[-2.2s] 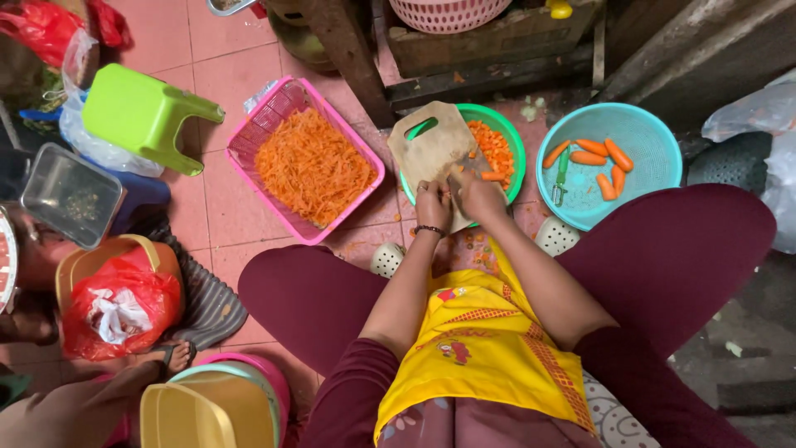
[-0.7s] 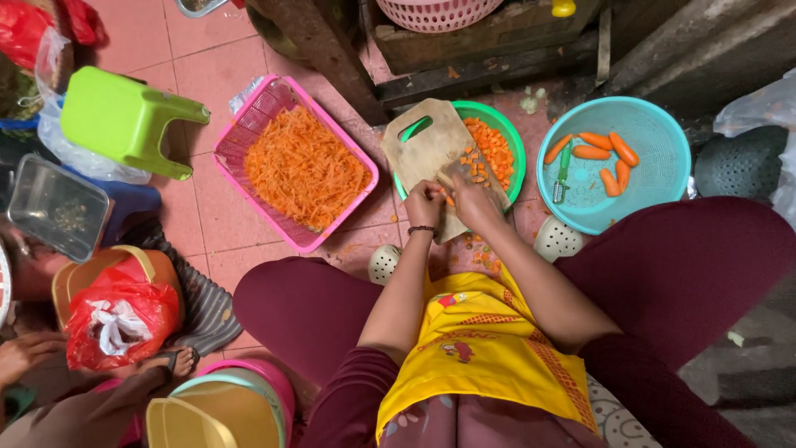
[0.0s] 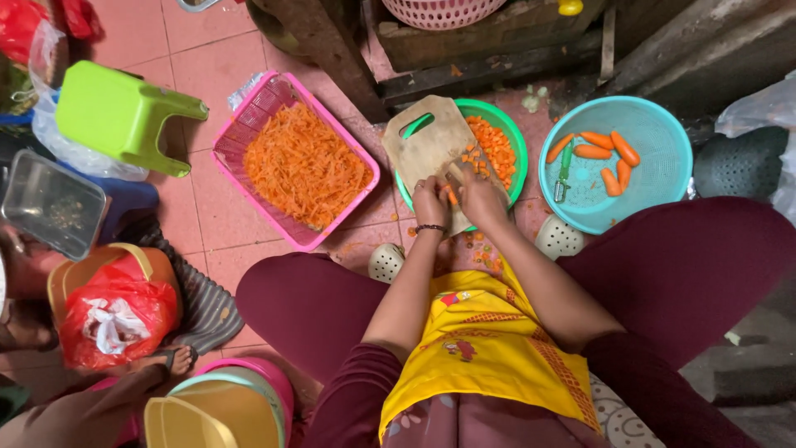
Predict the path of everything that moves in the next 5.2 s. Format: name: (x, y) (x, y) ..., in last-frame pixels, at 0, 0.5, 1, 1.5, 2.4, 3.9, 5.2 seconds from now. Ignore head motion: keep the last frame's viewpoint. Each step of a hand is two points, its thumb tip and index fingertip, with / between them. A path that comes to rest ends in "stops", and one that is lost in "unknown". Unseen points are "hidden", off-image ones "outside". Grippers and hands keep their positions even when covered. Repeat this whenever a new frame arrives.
crinkle cutter with wooden handle: (460, 171) (458, 168) (462, 165) (453, 164) (492, 147) (458, 167) (457, 170)
peeled carrot piece: (450, 194) (449, 188) (446, 187) (444, 185) (461, 170) (433, 169) (445, 195)
left hand: (448, 190)/(442, 188) (447, 184)/(442, 183) (444, 198)/(436, 189) (440, 190)/(438, 186) (464, 187)/(456, 170) (436, 172)/(428, 163) (441, 195)/(440, 191)
right hand: (465, 191)/(468, 179) (461, 192)/(465, 181) (466, 182)/(468, 162) (458, 184)/(458, 168) (493, 157)/(503, 142) (463, 179)/(467, 169) (469, 181)/(469, 170)

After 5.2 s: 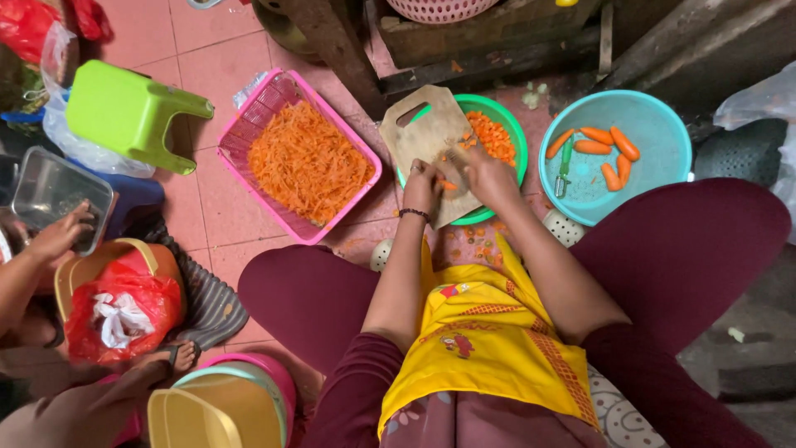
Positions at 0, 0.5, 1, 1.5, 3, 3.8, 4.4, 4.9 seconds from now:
crinkle cutter with wooden handle: (459, 159) (455, 156) (450, 159) (446, 167) (619, 104) (771, 116) (543, 109) (462, 152)
peeled carrot: (560, 142) (560, 142) (560, 142) (560, 142) (560, 142) (556, 130) (455, 167) (460, 173)
left hand: (442, 185)/(441, 181) (441, 181)/(439, 179) (440, 179)/(437, 179) (426, 180)/(407, 163) (473, 187)/(461, 177) (575, 139)/(574, 133) (463, 174)/(460, 157) (463, 178)/(460, 168)
right hand: (470, 170)/(471, 159) (462, 180)/(463, 167) (456, 181)/(454, 171) (448, 180)/(445, 165) (626, 115)/(633, 108) (788, 130)/(789, 112) (559, 123)/(560, 112) (475, 167)/(472, 159)

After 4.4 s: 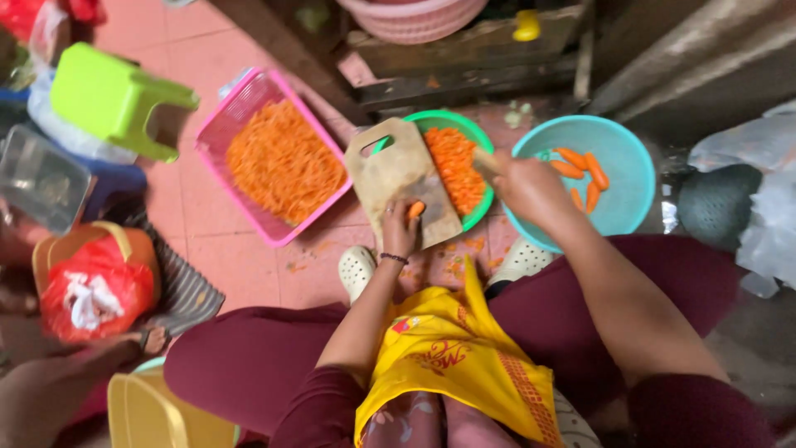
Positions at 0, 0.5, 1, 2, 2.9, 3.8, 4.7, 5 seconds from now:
crinkle cutter with wooden handle: (486, 165) (420, 197) (414, 207) (412, 205) (410, 209) (410, 209) (424, 206) (415, 205)
peeled carrot: (415, 210) (421, 215) (412, 222) (406, 229) (407, 223) (413, 223) (413, 223) (406, 229)
left hand: (422, 218)/(419, 201) (426, 220)/(422, 211) (416, 224)/(409, 210) (410, 233)/(407, 220) (411, 225)/(407, 220) (415, 223)/(411, 219) (413, 230)/(411, 221) (414, 232)/(403, 227)
right hand: (501, 180)/(503, 169) (432, 213)/(430, 205) (424, 224)/(420, 204) (421, 220)/(419, 205) (411, 229)/(413, 220) (417, 227)/(418, 221) (432, 215)/(438, 203) (427, 214)/(431, 205)

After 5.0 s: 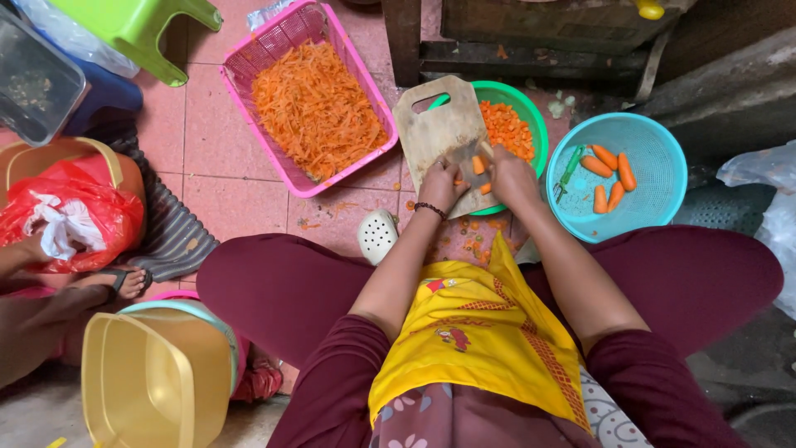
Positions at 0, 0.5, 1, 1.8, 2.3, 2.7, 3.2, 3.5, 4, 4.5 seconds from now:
left hand: (466, 186)/(456, 179) (466, 173)/(466, 162) (460, 179)/(462, 172) stops
right hand: (493, 169)/(498, 160) (494, 182)/(497, 173) (482, 181)/(472, 171) (489, 177)/(491, 167) (485, 182)/(488, 173) (485, 183)/(488, 172) (483, 179)/(485, 174) (481, 182)/(480, 173) (476, 182)/(476, 174) (473, 181)/(475, 172)

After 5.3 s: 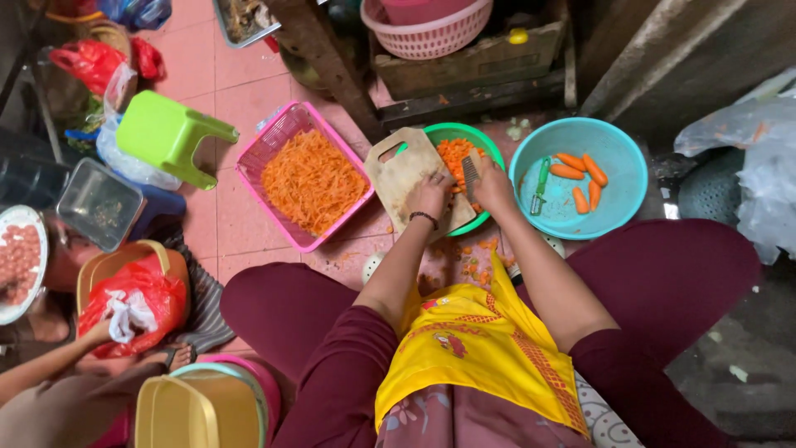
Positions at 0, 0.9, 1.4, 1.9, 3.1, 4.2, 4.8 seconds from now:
crinkle cutter with wooden handle: (473, 171) (450, 178) (443, 183) (441, 190) (456, 187) (441, 197) (438, 198)
peeled carrot: (449, 187) (433, 203) (438, 207) (437, 213) (440, 206) (434, 218) (434, 216)
left hand: (450, 195)/(450, 185) (435, 207)/(433, 196) (435, 207)/(433, 201) (438, 210)/(432, 205) (444, 213)/(434, 203) (422, 218)/(413, 215) (430, 216)/(429, 213)
right hand: (476, 181)/(482, 167) (456, 189)/(458, 179) (448, 204)/(449, 198) (446, 208)/(449, 191) (462, 198)/(468, 187) (445, 217)/(447, 210) (444, 217)/(444, 204)

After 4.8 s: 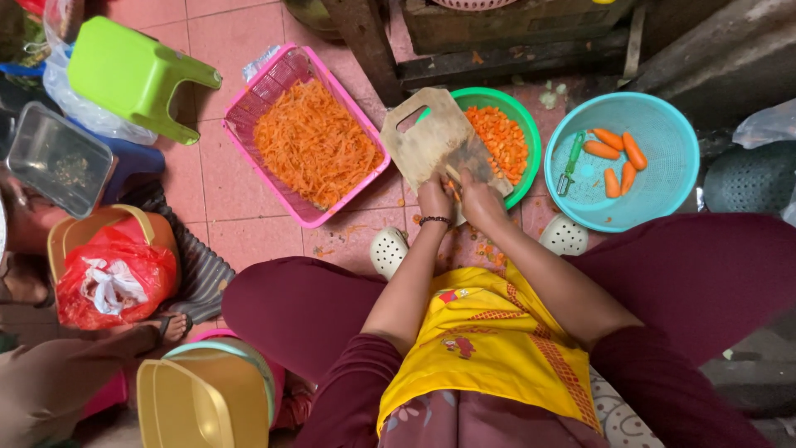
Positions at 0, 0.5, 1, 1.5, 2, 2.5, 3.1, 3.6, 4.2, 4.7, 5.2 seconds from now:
crinkle cutter with wooden handle: (459, 169) (470, 159) (478, 164) (467, 162) (472, 159) (465, 160) (505, 144) (580, 104) (633, 106) (631, 101) (545, 139)
peeled carrot: (611, 182) (611, 182) (611, 182) (611, 182) (611, 182) (611, 182) (611, 182) (611, 182) (629, 169) (622, 183) (480, 169)
left hand: (447, 188)/(446, 185) (450, 185)/(453, 176) (461, 191)/(459, 173) (464, 190)/(457, 178) (464, 185)/(458, 179) (460, 185)/(456, 183) (466, 180)/(464, 178) (562, 157)/(561, 139) (759, 95)/(765, 89) (731, 145)/(726, 119) (497, 176)/(494, 160)
right hand: (465, 191)/(465, 177) (477, 179)/(480, 164) (485, 184)/(489, 173) (481, 182)/(476, 172) (481, 179)/(480, 166) (476, 181)/(473, 171) (509, 158)/(512, 146) (584, 126)/(594, 109) (634, 128)/(650, 113) (631, 125)/(643, 112) (550, 159)/(559, 149)

